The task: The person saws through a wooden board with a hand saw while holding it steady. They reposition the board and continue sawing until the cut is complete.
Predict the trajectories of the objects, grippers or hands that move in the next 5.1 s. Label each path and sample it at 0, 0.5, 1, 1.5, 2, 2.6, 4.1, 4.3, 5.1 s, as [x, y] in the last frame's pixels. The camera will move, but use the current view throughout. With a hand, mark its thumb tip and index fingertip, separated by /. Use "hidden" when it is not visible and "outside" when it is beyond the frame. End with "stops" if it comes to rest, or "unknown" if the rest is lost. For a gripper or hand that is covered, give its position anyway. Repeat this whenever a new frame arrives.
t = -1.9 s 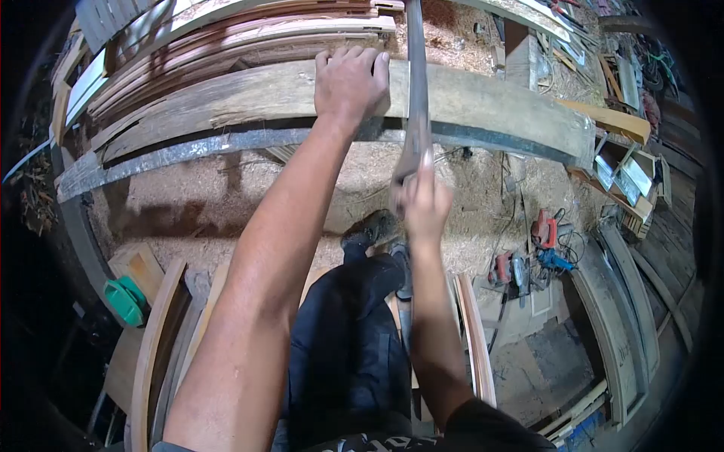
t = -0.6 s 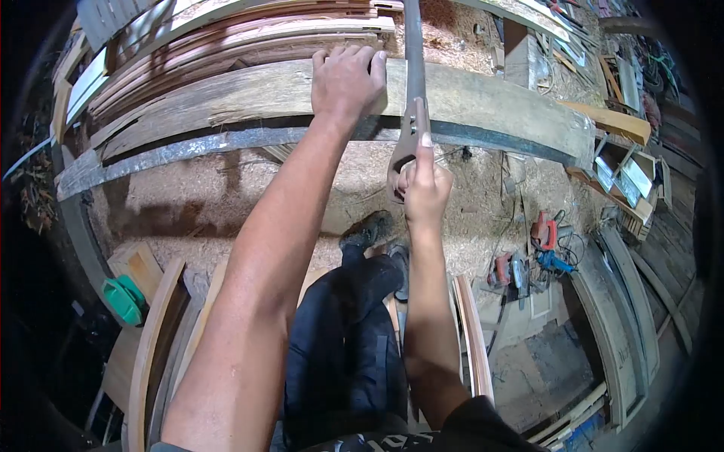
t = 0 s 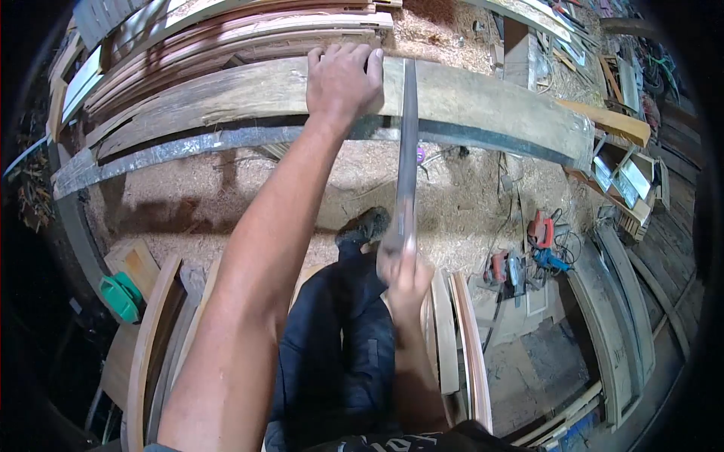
hand saw: [407, 175] [408, 173] [412, 130] [413, 90] [412, 114] [412, 213] [406, 166] [412, 123] [409, 140]
right hand: [414, 233]/[393, 263] [413, 232]/[395, 261] [420, 189]/[398, 219] [420, 174]/[403, 210] [413, 200]/[400, 234] [404, 309]/[398, 312] [410, 241]/[395, 242] [416, 199]/[398, 209] [413, 205]/[395, 216]

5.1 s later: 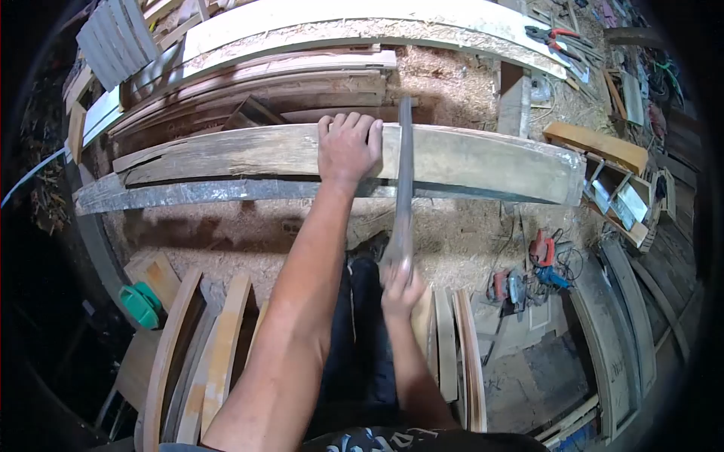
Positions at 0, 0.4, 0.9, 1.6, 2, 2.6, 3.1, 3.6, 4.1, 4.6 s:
hand saw: [404, 198] [403, 226] [407, 243] [408, 199] [420, 223] [421, 233] [426, 221] [428, 210] [422, 217] [414, 222]
long weathered wooden board: [304, 149] [305, 153] [304, 155] [301, 157] [303, 165] [304, 163] [303, 160] [302, 168] [305, 164] [308, 157]
right hand: [404, 254]/[391, 260] [407, 288]/[393, 295] [410, 292]/[396, 299] [410, 263]/[396, 276] [434, 269]/[422, 284] [436, 283]/[425, 306] [453, 278]/[441, 305] [449, 271]/[434, 286] [439, 280]/[425, 293] [421, 282]/[404, 292]

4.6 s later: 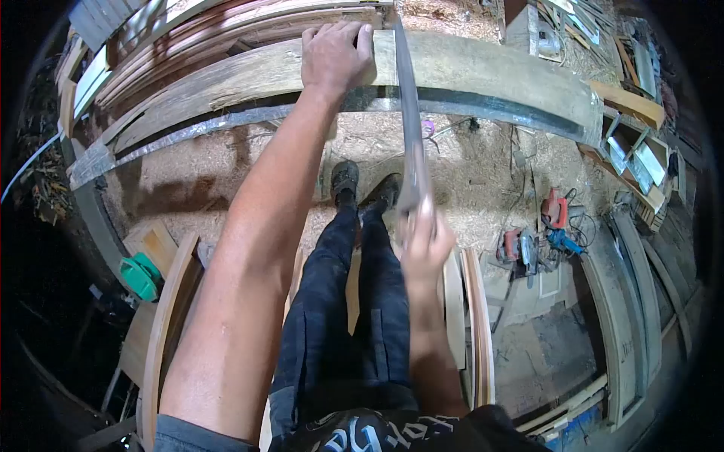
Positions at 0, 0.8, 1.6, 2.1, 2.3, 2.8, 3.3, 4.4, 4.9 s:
hand saw: [413, 130] [404, 112] [406, 68] [405, 127] [402, 159] [405, 101] [407, 66] [410, 154] [406, 101]
right hand: [425, 204]/[405, 221] [409, 184]/[393, 204] [417, 151]/[399, 180] [415, 189]/[400, 230] [413, 211]/[393, 241] [421, 151]/[397, 181] [422, 136]/[405, 169] [422, 209]/[401, 238] [420, 154]/[401, 193]

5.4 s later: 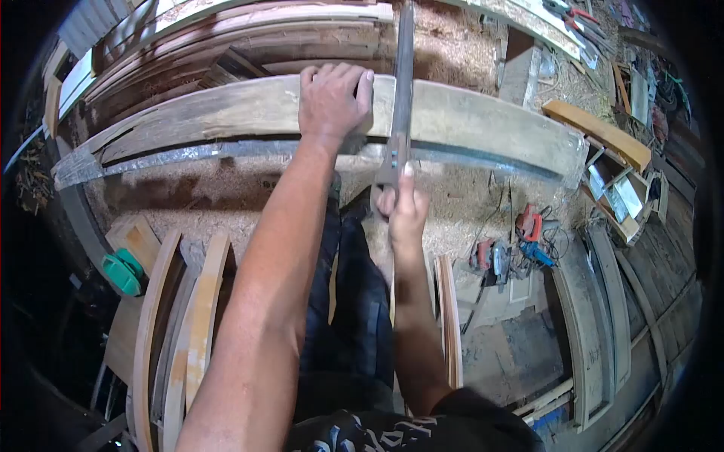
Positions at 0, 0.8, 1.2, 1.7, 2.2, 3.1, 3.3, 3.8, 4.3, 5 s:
hand saw: [402, 113] [387, 192] [393, 191] [394, 177] [402, 118] [402, 112] [390, 204] [395, 180] [401, 121] [390, 195]
right hand: [402, 198]/[386, 233] [391, 245]/[373, 269] [400, 239]/[383, 271] [402, 218]/[377, 242] [413, 177]/[394, 214] [411, 176]/[392, 215] [396, 247]/[371, 244] [405, 223]/[380, 247] [413, 177]/[391, 211] [398, 236]/[379, 268]

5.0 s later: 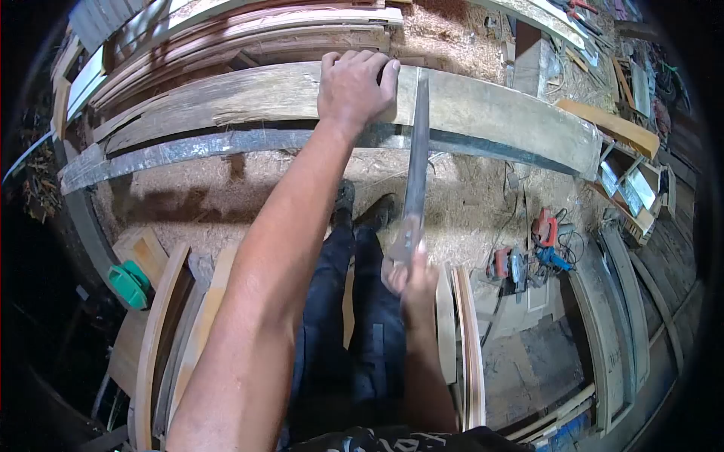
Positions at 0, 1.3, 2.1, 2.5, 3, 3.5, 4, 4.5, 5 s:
hand saw: [415, 186] [412, 194] [413, 197] [422, 197] [427, 182] [429, 98] [427, 112] [426, 109] [417, 152]
right hand: [426, 231]/[406, 267] [419, 250]/[394, 251] [421, 248]/[402, 258] [438, 254]/[413, 290] [441, 238]/[418, 273] [440, 158]/[415, 184] [427, 189]/[407, 202] [427, 183]/[405, 199] [409, 226]/[390, 236]

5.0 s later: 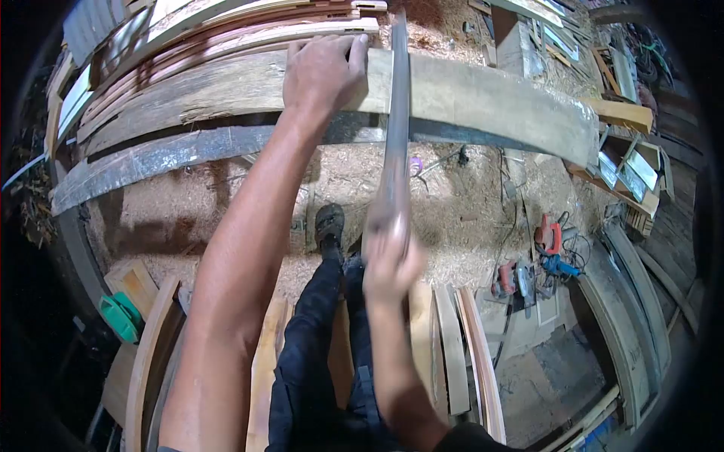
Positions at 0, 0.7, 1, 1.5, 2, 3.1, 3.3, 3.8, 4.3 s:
hand saw: [397, 141] [401, 85] [391, 176] [374, 207] [413, 165] [406, 181] [401, 201] [395, 137] [397, 140]
left hand: [362, 39]/[353, 43] [368, 40]/[356, 47] [370, 37]/[357, 43] [367, 37]/[355, 42] [374, 81]/[356, 45] [369, 78]/[348, 50] stops
right hand: [395, 230]/[375, 246] [406, 177]/[382, 200] [393, 248]/[366, 252] [358, 289]/[352, 293] [400, 259]/[392, 270] [435, 221]/[415, 223] [425, 230]/[406, 233] [425, 170]/[399, 172] [422, 167]/[402, 176]

